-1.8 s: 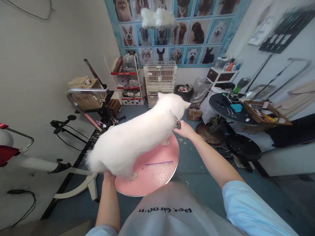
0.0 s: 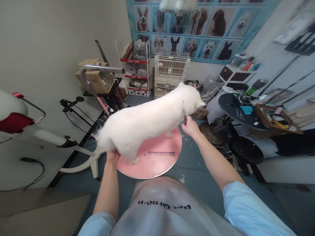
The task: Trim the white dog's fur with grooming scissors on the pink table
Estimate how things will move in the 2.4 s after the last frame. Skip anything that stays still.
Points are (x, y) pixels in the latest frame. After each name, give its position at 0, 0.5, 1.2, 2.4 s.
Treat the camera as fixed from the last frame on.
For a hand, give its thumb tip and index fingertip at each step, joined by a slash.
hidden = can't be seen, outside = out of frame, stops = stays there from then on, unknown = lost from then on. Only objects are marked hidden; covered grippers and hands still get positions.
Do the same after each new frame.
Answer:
metal grooming scissors: (185, 115) (154, 149) (135, 155) (135, 154)
white dog: (150, 121) (151, 119) (144, 117) (125, 114)
left hand: (110, 141)/(116, 138) (91, 142)/(94, 140) (82, 140)/(83, 136) (93, 113)/(99, 110)
right hand: (181, 124)/(184, 119) (148, 152)/(152, 149) (127, 162)/(131, 157) (128, 159)/(133, 156)

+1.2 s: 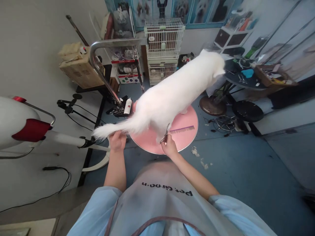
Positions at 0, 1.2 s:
white dog: (175, 94) (165, 92)
left hand: (122, 129)/(118, 126) (127, 98)/(128, 96)

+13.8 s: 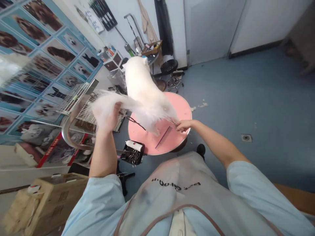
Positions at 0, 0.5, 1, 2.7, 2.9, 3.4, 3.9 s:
metal grooming scissors: (176, 125) (201, 140) (203, 139) (197, 127) (199, 127) (178, 123) (184, 152)
purple grooming comb: (163, 138) (163, 138) (163, 138) (187, 127) (190, 123) (186, 134) (194, 158)
white dog: (144, 92) (140, 97) (142, 94) (145, 96) stops
left hand: (119, 102)/(119, 100) (155, 142)/(158, 144) (191, 142)/(185, 149) unknown
right hand: (177, 133)/(177, 130) (195, 147)/(195, 146) (207, 147)/(206, 138) (188, 132)/(194, 131) (185, 126)/(189, 126) (187, 129)/(185, 130) (192, 145)/(191, 148)

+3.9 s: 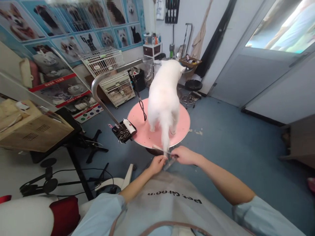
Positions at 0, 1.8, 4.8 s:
metal grooming scissors: (167, 153) (172, 135) (175, 151)
purple grooming comb: (170, 163) (175, 145) (174, 154)
left hand: (167, 157)/(167, 161) (168, 159)/(166, 165) (157, 139)/(156, 140)
right hand: (176, 152)/(174, 154) (169, 139)/(171, 141) (172, 160)/(175, 161)

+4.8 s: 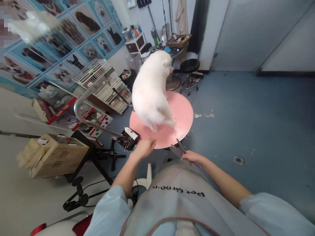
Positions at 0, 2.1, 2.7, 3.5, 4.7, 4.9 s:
metal grooming scissors: (183, 148) hidden (169, 118) (183, 124) (193, 132) (198, 133)
purple grooming comb: (181, 153) hidden (172, 139) stops
left hand: (158, 143)/(158, 143) (164, 85)/(161, 90) (169, 88)/(166, 91) (186, 104)/(180, 107) (188, 118)/(180, 118) (188, 119)/(180, 119)

